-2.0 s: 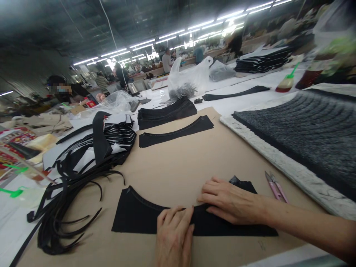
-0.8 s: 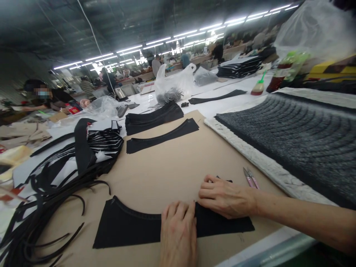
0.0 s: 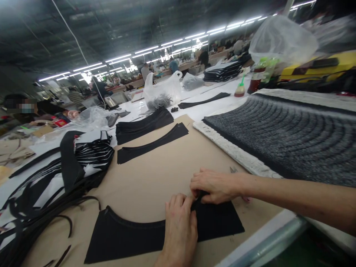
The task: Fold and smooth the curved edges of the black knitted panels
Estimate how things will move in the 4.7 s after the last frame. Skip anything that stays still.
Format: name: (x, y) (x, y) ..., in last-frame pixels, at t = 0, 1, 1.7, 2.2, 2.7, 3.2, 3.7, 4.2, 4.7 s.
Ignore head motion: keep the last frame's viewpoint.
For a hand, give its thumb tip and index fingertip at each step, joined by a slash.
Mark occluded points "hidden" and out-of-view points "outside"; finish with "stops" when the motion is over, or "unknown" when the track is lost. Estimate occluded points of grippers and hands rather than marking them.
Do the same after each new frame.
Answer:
black curved knitted panel: (166, 234) (165, 225) (168, 228) (171, 227) (173, 225) (176, 222) (175, 224) (174, 225) (177, 227)
left hand: (190, 211)/(199, 200) (197, 206)/(202, 194) (201, 203)/(211, 196) (201, 205)/(209, 190) (200, 206)/(208, 188) (201, 206)/(210, 187) (201, 207)/(209, 187) (204, 208)/(209, 187) (208, 204)/(207, 186)
right hand: (205, 202)/(199, 199) (212, 200)/(203, 192) (214, 188)/(212, 191) (218, 185)/(212, 189) (219, 184)/(212, 187) (219, 182)/(213, 184) (220, 183)/(214, 186) (227, 177)/(209, 177) (222, 191)/(206, 188)

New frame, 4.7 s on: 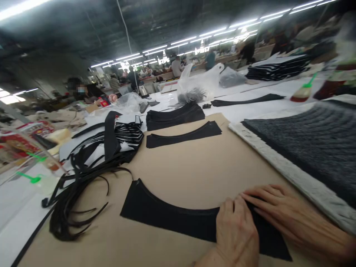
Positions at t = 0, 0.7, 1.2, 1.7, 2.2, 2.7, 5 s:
black curved knitted panel: (200, 225) (167, 227) (165, 226) (165, 227) (170, 230) (165, 229) (168, 224)
left hand: (240, 214)/(242, 196) (197, 205)/(210, 199) (189, 226)/(200, 210) (189, 225)/(198, 210) (168, 212)/(175, 203) (158, 228)/(169, 214) (119, 203)/(126, 193)
right hand: (262, 207)/(241, 197) (246, 203)/(220, 189) (230, 213)/(207, 203) (224, 211)/(203, 201) (217, 216)/(196, 208) (189, 226)/(170, 217) unknown

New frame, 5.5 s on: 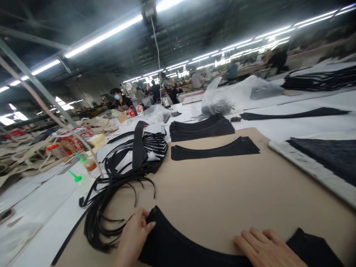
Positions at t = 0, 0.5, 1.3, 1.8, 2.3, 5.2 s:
black curved knitted panel: (220, 260) (211, 215) (208, 161) (217, 147) stops
left hand: (152, 221)/(150, 217) (166, 181)/(160, 177) (188, 152)/(190, 147) unknown

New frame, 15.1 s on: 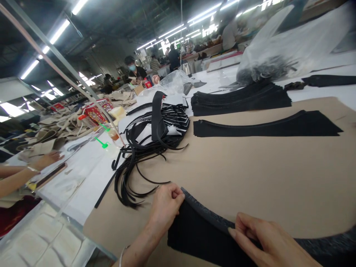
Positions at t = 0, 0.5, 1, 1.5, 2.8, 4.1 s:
black curved panel with gray edge: (275, 254) (275, 254) (275, 254) (275, 254) (275, 264) (274, 264)
narrow black fabric strip: (250, 243) (251, 241) (257, 246) (260, 248) (257, 246) (270, 246)
left hand: (182, 195)/(184, 199) (182, 195)/(183, 201) (181, 196)/(183, 202) (181, 196)/(183, 203) (194, 209)/(206, 212) (198, 237)/(232, 232)
right hand: (230, 228)/(244, 246) (231, 226)/(243, 244) (234, 226)/(241, 244) (235, 228)/(241, 244) (237, 227)/(239, 237) (285, 245)/(293, 261)

